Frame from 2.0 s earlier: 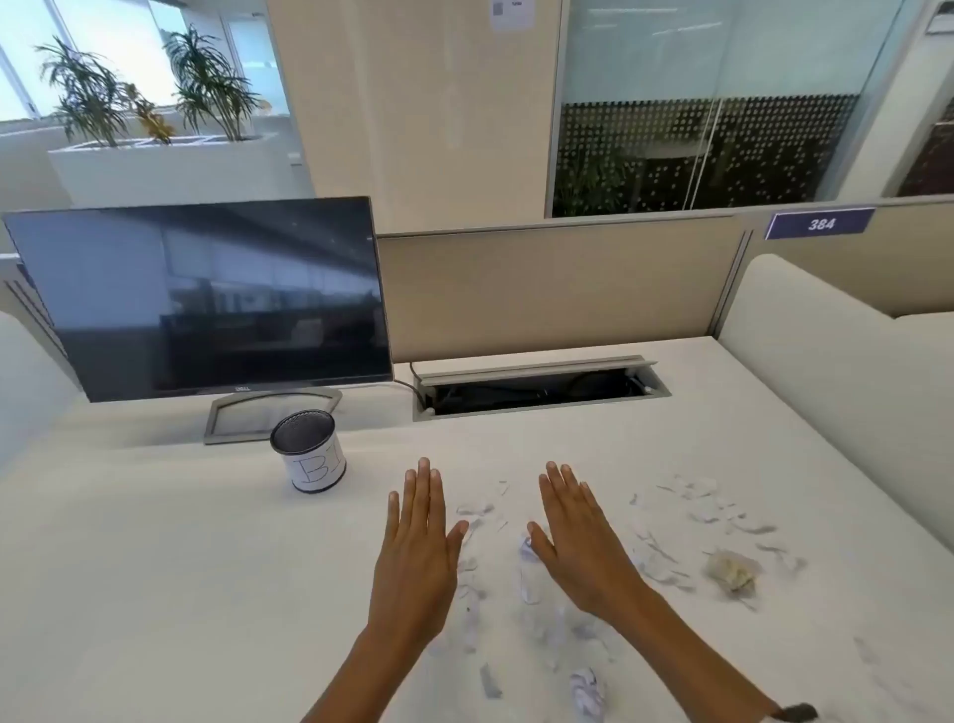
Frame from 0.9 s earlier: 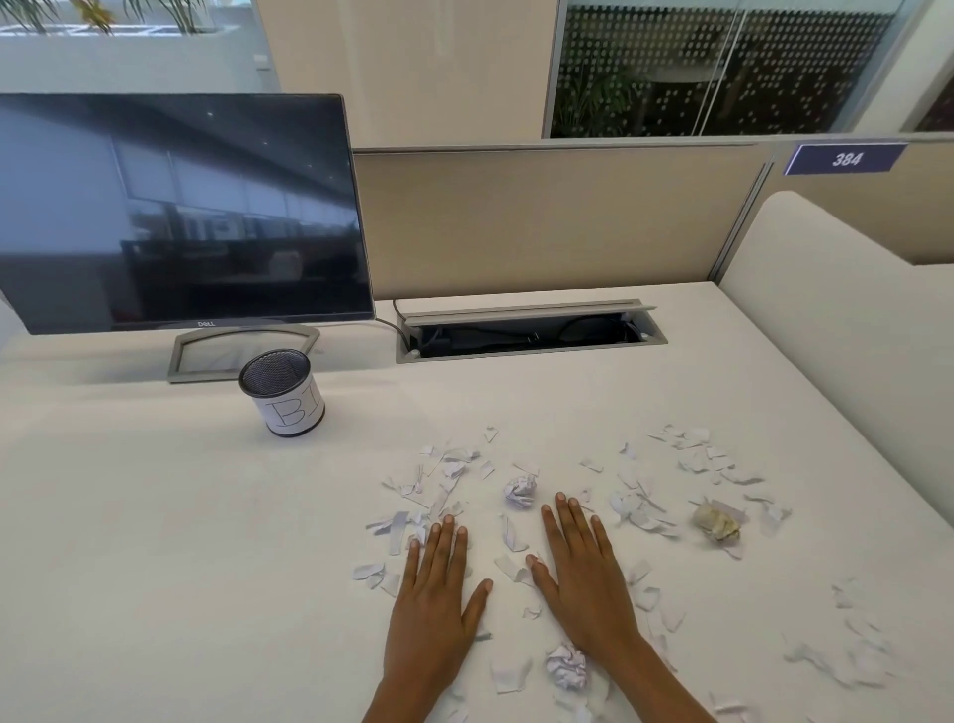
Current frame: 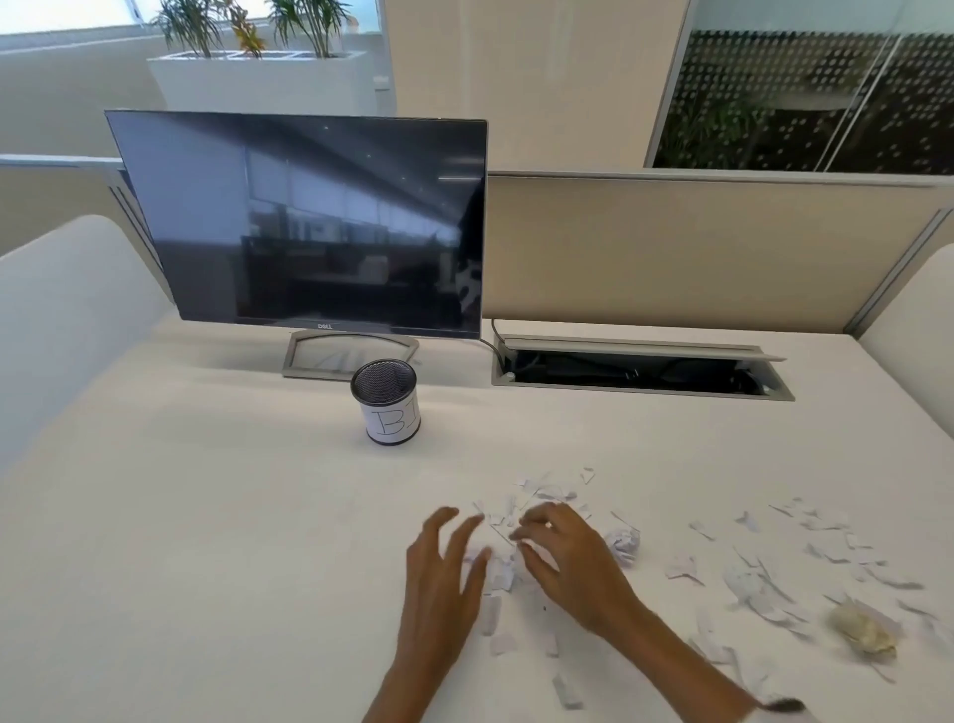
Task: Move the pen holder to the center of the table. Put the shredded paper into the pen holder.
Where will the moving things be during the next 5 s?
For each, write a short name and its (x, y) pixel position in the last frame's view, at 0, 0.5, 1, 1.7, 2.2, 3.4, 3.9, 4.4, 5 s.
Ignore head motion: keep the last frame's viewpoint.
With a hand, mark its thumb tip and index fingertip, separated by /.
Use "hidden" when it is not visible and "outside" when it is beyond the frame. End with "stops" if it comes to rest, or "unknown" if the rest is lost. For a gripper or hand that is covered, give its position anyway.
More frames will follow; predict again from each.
black mesh pen holder with white label: (386, 402) (386, 402) (388, 401) (476, 431) (603, 597) (605, 610) stops
crumpled white paper ball: outside outside outside outside outside outside (648, 594) (616, 625) (616, 625)
crumpled white paper ball: (623, 544) (623, 544) (623, 544) (623, 544) (623, 544) (623, 544) (623, 544) (623, 544) (677, 528)
left hand: (484, 555)/(480, 517) (387, 420)/(330, 383) (393, 420)/(363, 378) (489, 458)/(457, 400) (615, 643)/(575, 550) (502, 596)/(542, 559) (563, 604)/(541, 545) (554, 618)/(539, 545) (529, 600)/(535, 573)
right hand: (524, 547)/(515, 540) (434, 421)/(440, 385) (413, 418)/(419, 371) (510, 450)/(507, 411) (641, 638)/(645, 590) outside/(663, 700) (649, 625)/(658, 582) (664, 545)/(652, 515) (663, 536)/(671, 510)

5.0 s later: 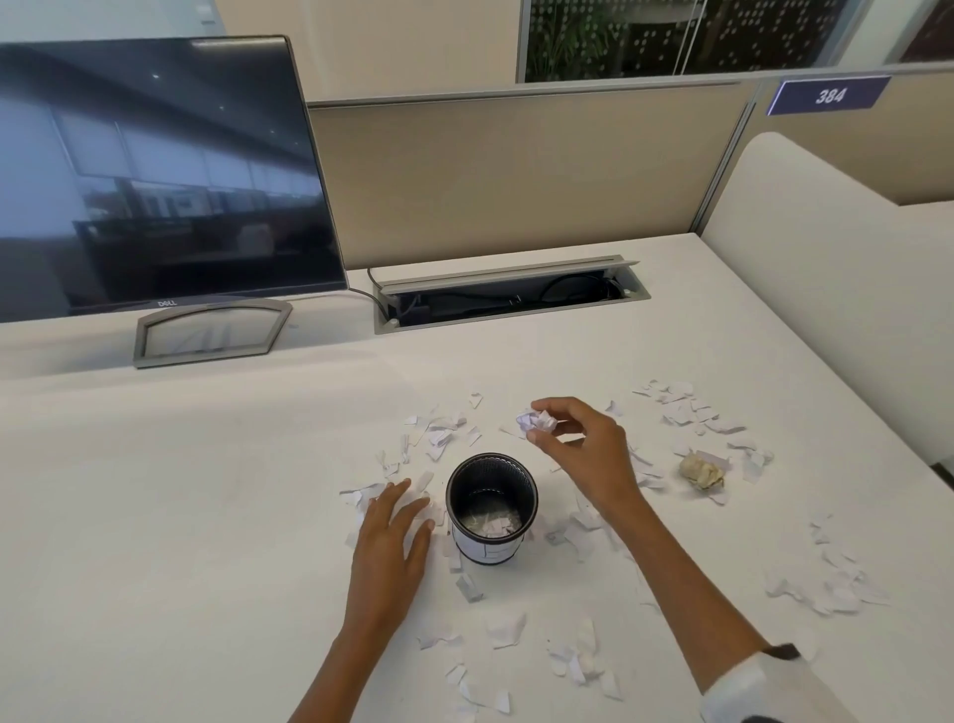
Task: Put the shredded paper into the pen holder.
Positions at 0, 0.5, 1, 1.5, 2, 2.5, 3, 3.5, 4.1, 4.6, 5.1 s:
crumpled white paper ball: (537, 423) (498, 483) (491, 506) (491, 506) (491, 506) hidden hidden hidden hidden hidden hidden
crumpled tan paper ball: (701, 471) (701, 471) (701, 471) (691, 467) (544, 452) (497, 485) (496, 517) (506, 508) stops
small white paper scrap: (405, 511) (399, 524) (461, 471) (473, 496) hidden hidden hidden hidden hidden hidden hidden
bunch of shredded white paper: hidden hidden hidden hidden hidden (512, 661) (512, 661) (512, 661) (505, 638) (513, 602) (503, 488)
left hand: (426, 521)/(429, 497) (388, 522)/(399, 513) (473, 468)/(479, 457) (459, 479)/(479, 458) (398, 505)/(418, 482) (449, 582)/(412, 512) (466, 625)/(428, 516) outside/(418, 564) (506, 660)/(493, 599) (501, 622)/(513, 598) (480, 505)/(501, 482)
right hand: (528, 434)/(532, 410) (495, 501)/(483, 466) (618, 449)/(613, 411) (694, 483)/(673, 457) (536, 480)/(535, 440) (491, 513)/(479, 471) (504, 519)/(492, 474) (582, 699)/(597, 579) (519, 676)/(510, 605) (506, 619)/(503, 579) (502, 510)/(491, 461)

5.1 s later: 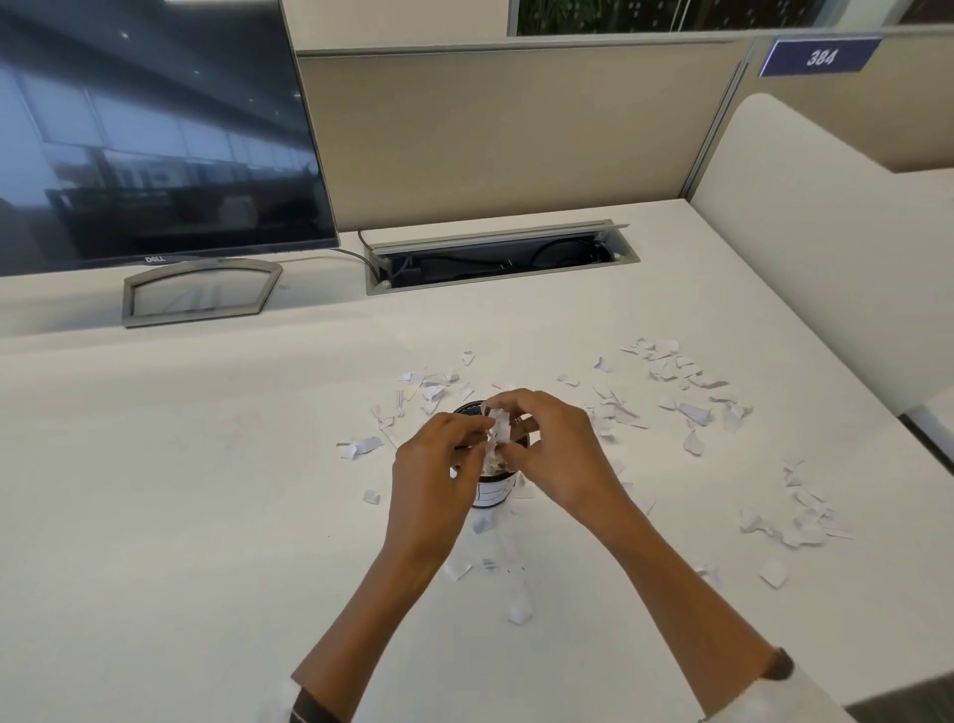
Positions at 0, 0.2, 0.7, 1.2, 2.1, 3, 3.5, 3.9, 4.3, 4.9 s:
bunch of shredded white paper: (496, 432) (474, 448) (474, 448) (474, 448) hidden hidden hidden hidden hidden hidden
bunch of shredded white paper: (581, 487) (581, 487) (568, 471) (507, 538) (489, 434) (475, 448) (475, 448) (475, 448) hidden hidden
bunch of shredded white paper: hidden hidden hidden hidden (504, 558) (504, 558) (515, 565) (515, 552) (510, 456) (486, 448)
left hand: (475, 443)/(495, 420) (429, 451)/(459, 421) (481, 583)/(419, 483) (505, 563)/(488, 519) (462, 447)/(485, 408) (505, 639)/(448, 503) (525, 603)/(506, 532) (511, 563)/(509, 538) (508, 472)/(523, 447) (513, 483)/(486, 404)
right hand: (496, 449)/(486, 404) (511, 442)/(504, 389) (573, 549)/(581, 444) (516, 555)/(507, 510) (497, 450)/(482, 403) (661, 629)/(677, 523) (522, 626)/(518, 524) (518, 568)/(512, 542) (522, 471)/(510, 447) (570, 448)/(566, 427)

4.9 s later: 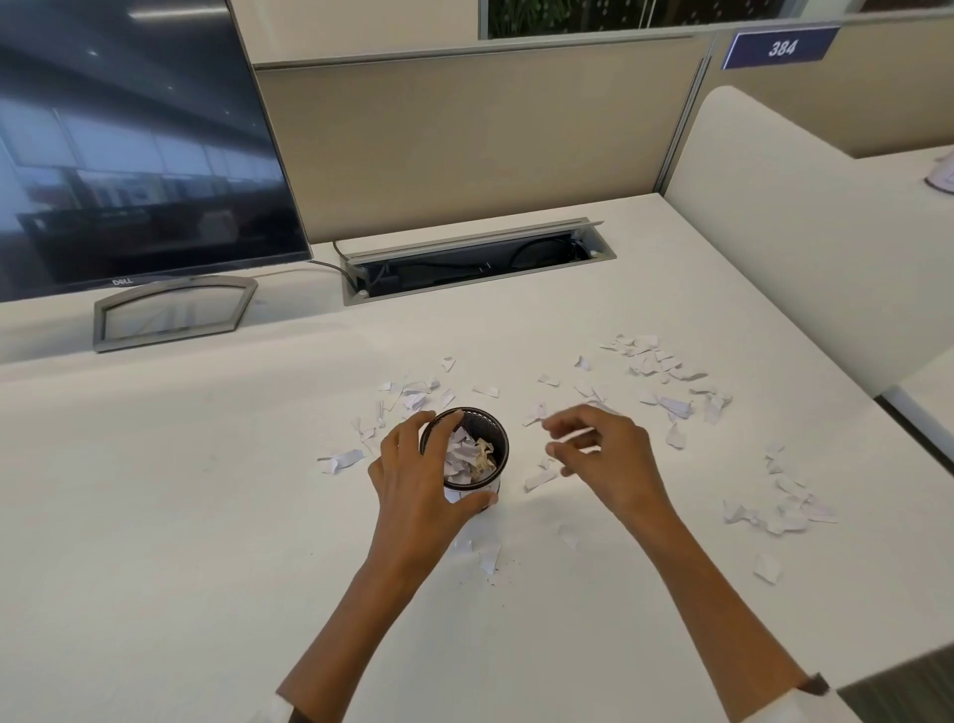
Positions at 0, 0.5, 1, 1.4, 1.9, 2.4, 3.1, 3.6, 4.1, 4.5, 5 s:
black mesh pen holder with white label: (468, 458) (472, 450) (542, 450) (590, 473) (577, 473) stops
bunch of shredded white paper: (783, 507) (783, 507) (783, 507) (781, 490) (767, 478) (675, 419) (552, 418) (574, 385) (581, 463) stops
few white paper scraps: hidden hidden hidden hidden hidden hidden hidden hidden hidden (501, 509) (519, 491)
left hand: (493, 488)/(462, 411) (491, 480)/(462, 405) (573, 492)/(538, 396) (617, 515)/(585, 419) (564, 549)/(491, 399) (490, 482)/(430, 409) (556, 425)/(545, 410) (570, 374)/(575, 369) (569, 430)/(560, 423) (479, 569)/(408, 452) (529, 513)/(525, 470)
right hand: (548, 449)/(543, 429) (524, 550)/(519, 495) (612, 458)/(603, 429) (727, 531)/(795, 472) (737, 526)/(778, 457) (668, 471)/(668, 399) (563, 426)/(547, 407) (580, 373)/(576, 357) (633, 446)/(627, 419) (721, 579)/(760, 513) (633, 528)/(626, 501)

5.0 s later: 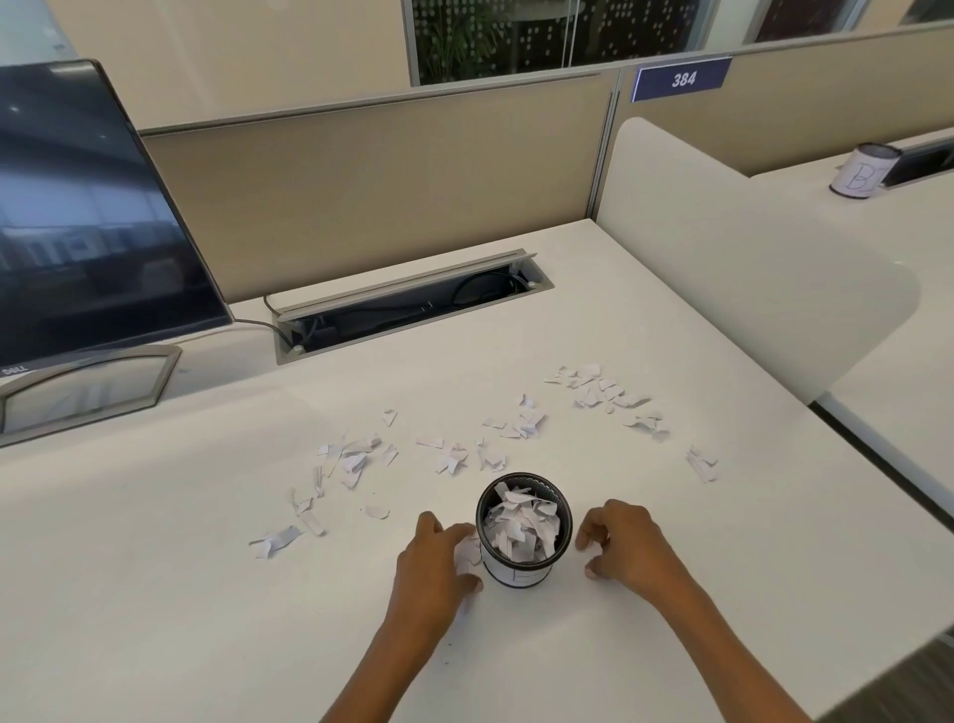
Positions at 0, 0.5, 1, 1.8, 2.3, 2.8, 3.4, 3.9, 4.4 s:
black mesh pen holder with white label: (522, 529) (522, 529) (522, 529) (522, 529) (522, 529) (503, 528) (381, 581) (389, 580) (389, 580)
few white paper scraps: (468, 552) (444, 503) (511, 494) (521, 514) hidden hidden hidden hidden hidden
bunch of shredded white paper: (295, 517) (295, 517) (295, 517) (295, 517) (295, 517) (295, 517) (307, 499) (333, 480) (437, 475)
left hand: (481, 575)/(474, 526) (443, 503)/(451, 505) (509, 480)/(513, 480) (461, 537)/(467, 534) (511, 503)/(516, 481) (430, 528)/(464, 480) (328, 518)/(312, 481) (375, 532)/(325, 461) (423, 505)/(417, 449)
right hand: (589, 577)/(580, 546) (586, 497)/(581, 486) (536, 525)/(526, 497) (681, 532)/(676, 518) (531, 602)/(554, 476) (483, 583)/(508, 474) (379, 646)/(384, 519) (464, 537)/(484, 454) (473, 517)/(463, 441)

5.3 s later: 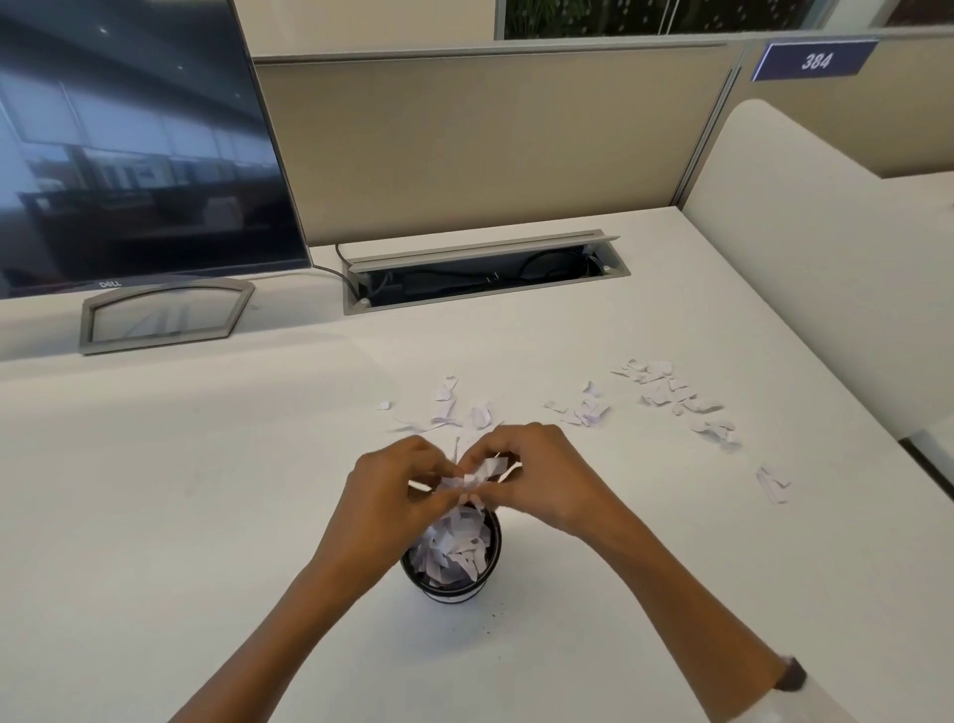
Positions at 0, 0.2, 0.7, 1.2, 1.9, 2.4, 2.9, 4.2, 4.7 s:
bunch of shredded white paper: (473, 480) (460, 531) (437, 529) (436, 535) (451, 544) (451, 544) hidden hidden hidden
few white paper scraps: hidden (387, 470) (387, 470) (405, 468) (464, 470) (417, 448) (445, 500) hidden hidden
bunch of shredded white paper: (450, 413) (450, 413) (450, 413) (450, 413) (450, 413) (450, 413) (450, 413) (439, 417) (447, 524)
left hand: (468, 496)/(462, 488) (457, 542)/(461, 520) (338, 489)/(372, 459) (397, 484)/(404, 480) (459, 473)/(463, 465) (413, 462)/(422, 451) (452, 517)/(452, 495) (431, 419)/(426, 423) (435, 542)/(438, 523)
right hand: (466, 497)/(460, 478) (468, 543)/(444, 510) (431, 586)/(445, 563) (404, 624)/(448, 561) (489, 499)/(486, 471) (511, 493)/(500, 488) (483, 455)/(486, 443) (439, 422)/(436, 415) (455, 522)/(432, 489)

